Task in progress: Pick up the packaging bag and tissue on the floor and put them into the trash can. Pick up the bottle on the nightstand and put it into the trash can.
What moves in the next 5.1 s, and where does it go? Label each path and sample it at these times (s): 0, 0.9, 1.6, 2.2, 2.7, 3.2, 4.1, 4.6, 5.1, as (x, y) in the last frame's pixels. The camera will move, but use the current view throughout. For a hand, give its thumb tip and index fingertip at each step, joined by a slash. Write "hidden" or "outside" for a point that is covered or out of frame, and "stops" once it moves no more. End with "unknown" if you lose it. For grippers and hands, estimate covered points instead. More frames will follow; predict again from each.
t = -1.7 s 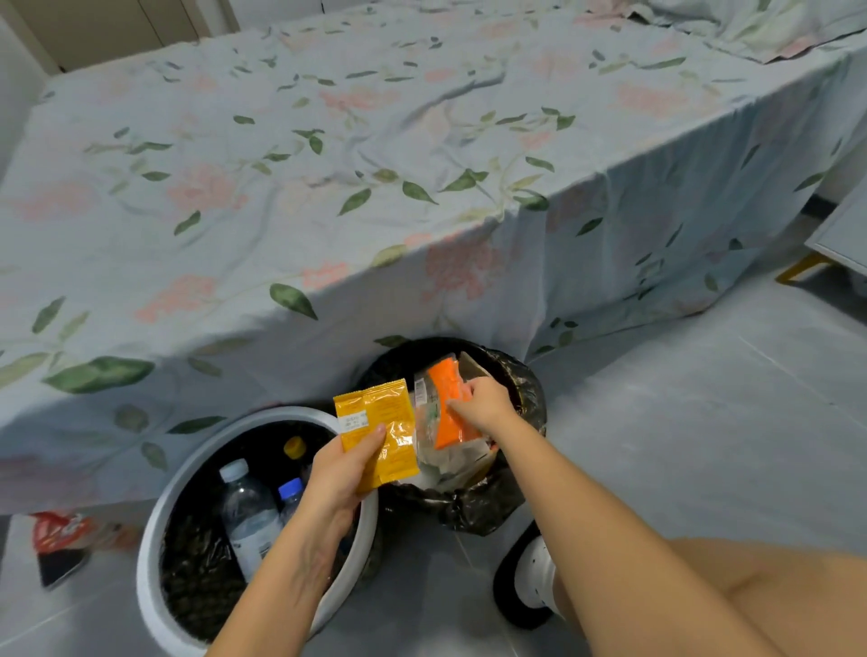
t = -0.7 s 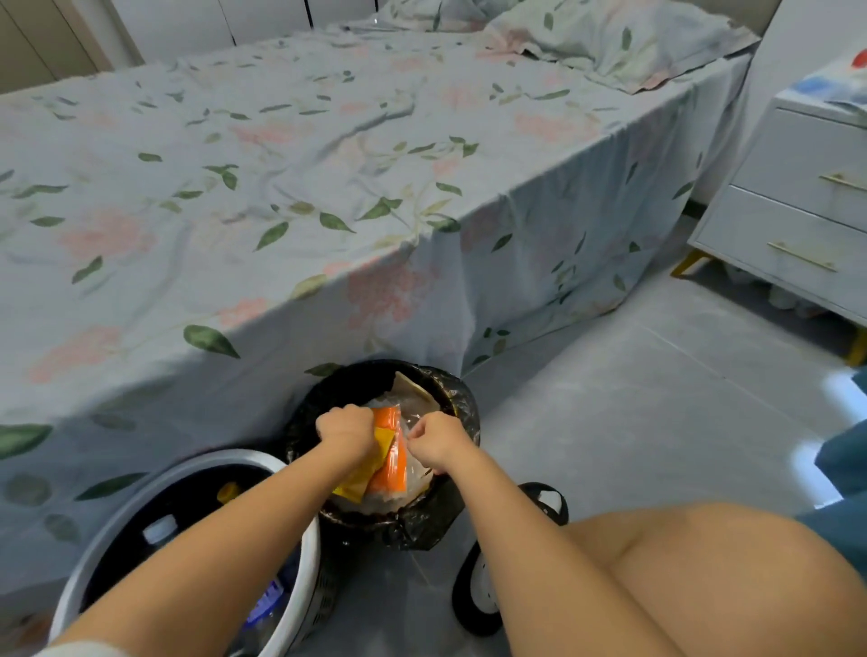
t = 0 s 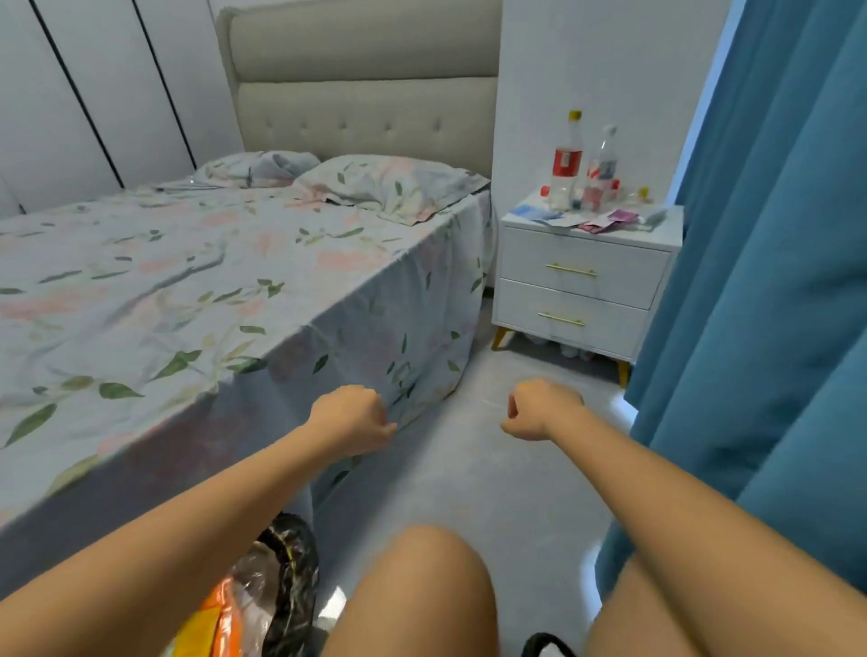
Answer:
yellow-capped bottle with red label: (566, 163) (566, 163) (566, 163) (567, 161) (467, 117) (341, 128) (41, 441) outside outside
white-capped clear bottle: (599, 172) (599, 172) (599, 172) (595, 173) (539, 128) (410, 120) (129, 309) outside outside
left hand: (393, 421)/(370, 433) (475, 335)/(470, 341) (573, 78)/(566, 88) (576, 117)/(575, 121) (471, 71)/(466, 69) (344, 51)/(329, 50) outside outside outside
right hand: (507, 418)/(516, 415) (559, 321)/(559, 323) (641, 78)/(636, 88) (593, 127)/(594, 131) (530, 82)/(530, 84) (403, 55)/(396, 62) (7, 158)/outside outside outside

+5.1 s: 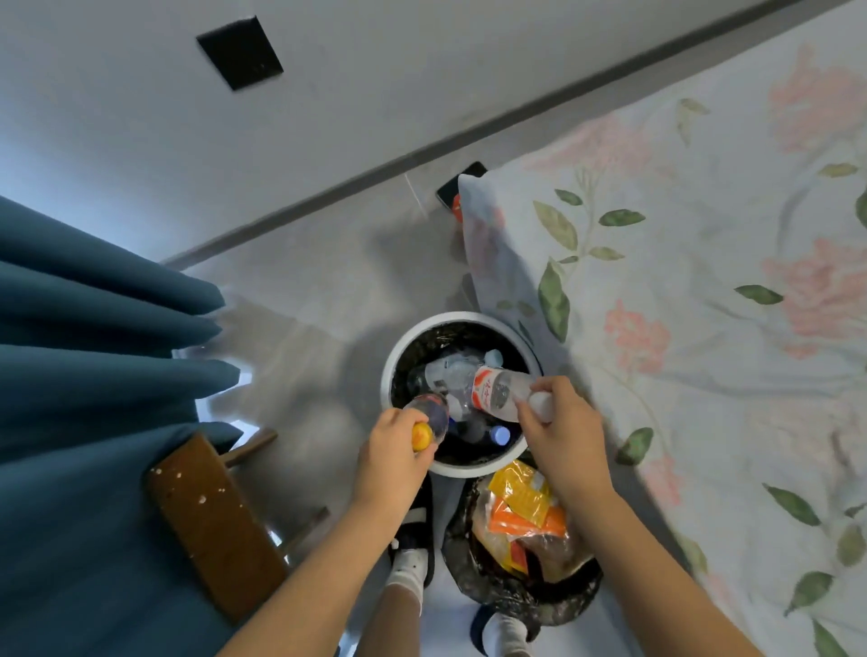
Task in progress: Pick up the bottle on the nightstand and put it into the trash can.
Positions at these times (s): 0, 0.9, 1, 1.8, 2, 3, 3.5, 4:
yellow-capped bottle with red label: (427, 419) (428, 408) (431, 409) (465, 433) (480, 438) hidden hidden hidden
white-capped clear bottle: (496, 392) (443, 346) (448, 346) (455, 383) (472, 390) hidden hidden hidden
left hand: (436, 443)/(425, 419) (447, 443)/(449, 427) (462, 447)/(463, 429) (456, 413)/(457, 406) (474, 407)/(466, 404) outside outside outside
right hand: (520, 398)/(532, 385) (476, 341)/(464, 320) (481, 337)/(473, 319) (488, 374)/(486, 363) (517, 402)/(515, 398) outside outside outside

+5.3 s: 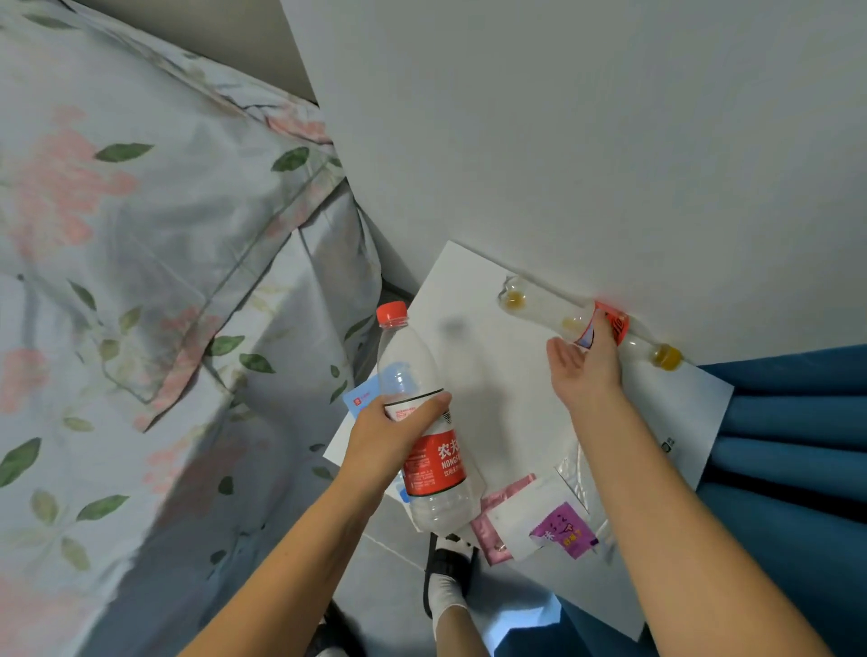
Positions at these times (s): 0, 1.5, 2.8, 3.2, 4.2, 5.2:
red-capped water bottle: (423, 423) (178, 581) outside outside outside outside
yellow-capped cola bottle: (585, 322) (265, 505) outside outside outside outside
left hand: (446, 396)/(435, 401) (166, 573)/(165, 564) outside outside outside outside
right hand: (584, 306)/(572, 327) (206, 543)/(238, 502) outside outside outside outside

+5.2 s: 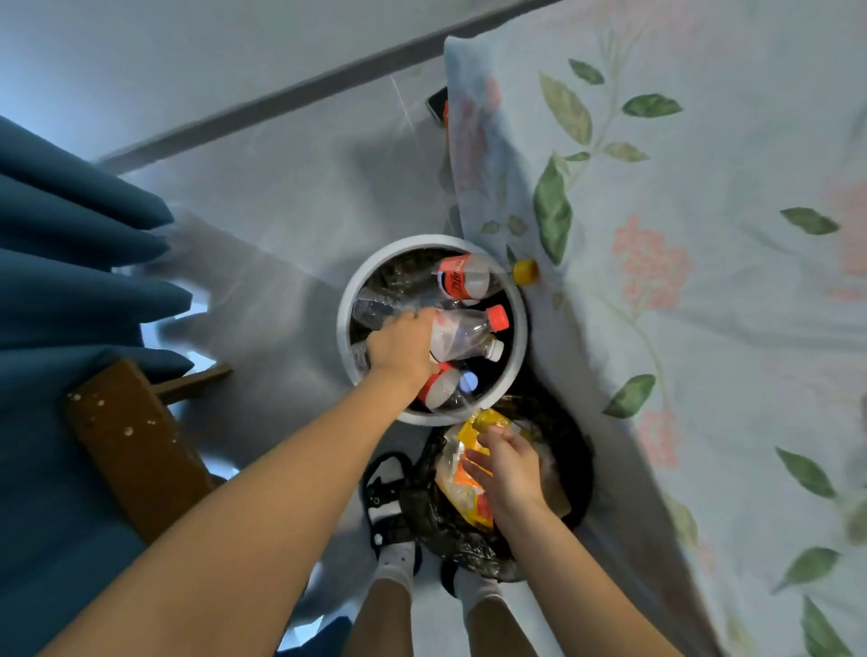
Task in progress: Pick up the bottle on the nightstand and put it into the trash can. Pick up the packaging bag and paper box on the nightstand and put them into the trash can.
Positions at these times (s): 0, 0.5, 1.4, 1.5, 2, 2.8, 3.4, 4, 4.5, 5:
red-capped water bottle: (436, 335) (436, 339) (426, 353) stops
left hand: (432, 360)/(428, 309) (451, 370)/(429, 319) outside outside outside outside outside outside outside outside
right hand: (484, 436)/(482, 431) (511, 464)/(507, 463) outside outside outside outside outside outside outside outside

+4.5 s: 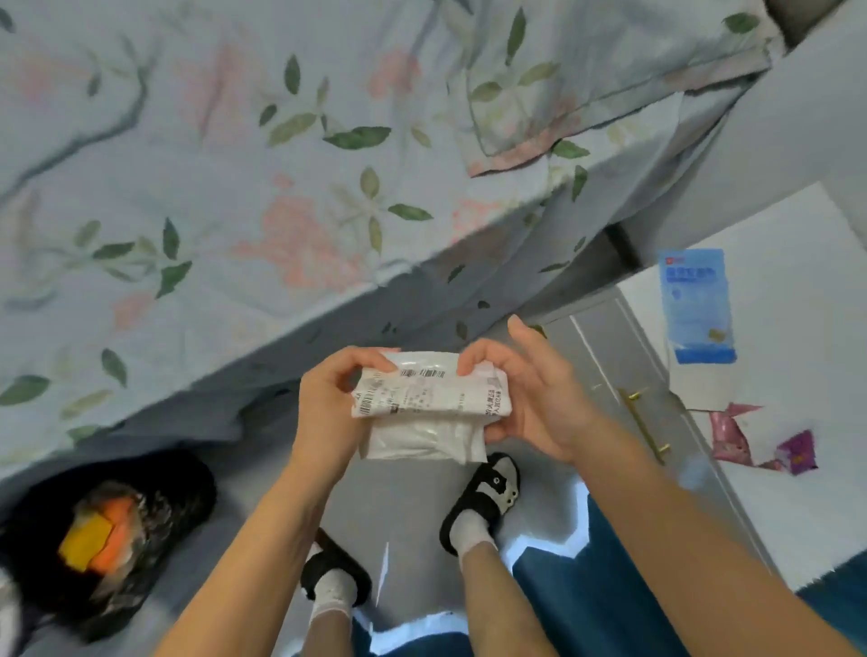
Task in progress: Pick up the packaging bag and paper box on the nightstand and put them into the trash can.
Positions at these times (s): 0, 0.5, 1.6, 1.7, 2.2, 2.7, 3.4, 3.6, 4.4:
white plastic mailer bag: (429, 405) (74, 507) (115, 538) (99, 532) (86, 508) stops
blue packet with white cardboard: (698, 307) (698, 307) (698, 307) (698, 307) (698, 307) (698, 307) (684, 304) (678, 303) (601, 330)
left hand: (391, 395)/(399, 379) (4, 544)/(13, 522) (47, 554)/(37, 581) (34, 550)/(36, 558) (241, 454)/(248, 452) (562, 353)/(548, 356) (645, 334)/(630, 335) (642, 339)/(630, 341) (637, 335)/(629, 331)
right hand: (488, 331)/(464, 374) (17, 526)/outside (177, 503)/(172, 496) (189, 508)/(185, 502) (335, 471)/(330, 465) (686, 359)/(683, 343) (687, 324)/(725, 317) (694, 318)/(707, 318) (642, 347)/(658, 315)

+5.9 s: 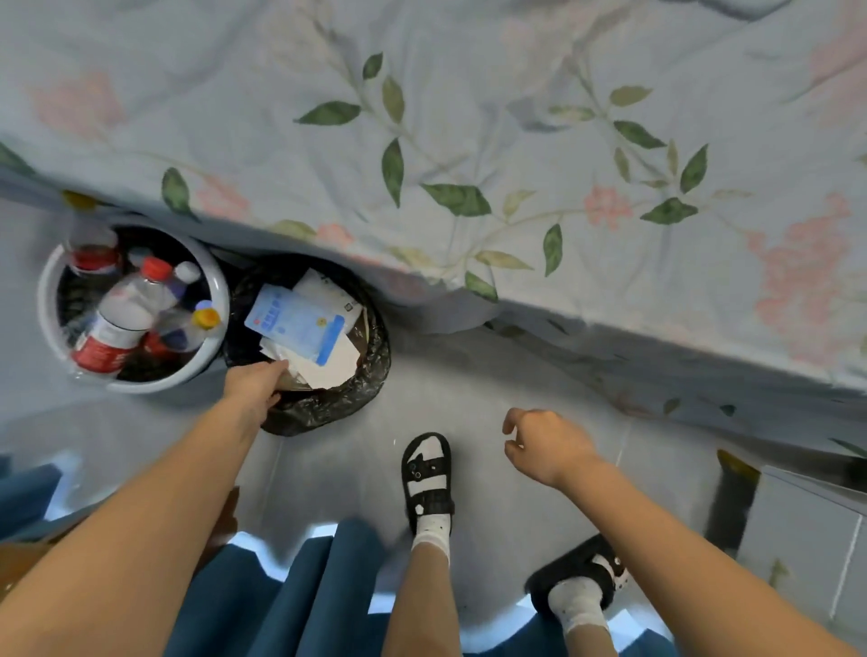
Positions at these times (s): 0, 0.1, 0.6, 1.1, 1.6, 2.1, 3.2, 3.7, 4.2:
pink wrappers with white card: outside outside outside outside outside outside (453, 476) (277, 381) (288, 347)
left hand: (286, 362)/(284, 367) (291, 370)/(294, 371) (562, 397)/(559, 401) outside outside outside (417, 438)/(419, 439) (287, 371)/(284, 370) (282, 366)/(275, 361)
right hand: (509, 431)/(505, 417) (513, 430)/(508, 417) (676, 481)/(661, 460) outside outside outside (613, 551)/(601, 532) (499, 489)/(493, 477) (495, 493)/(487, 482)

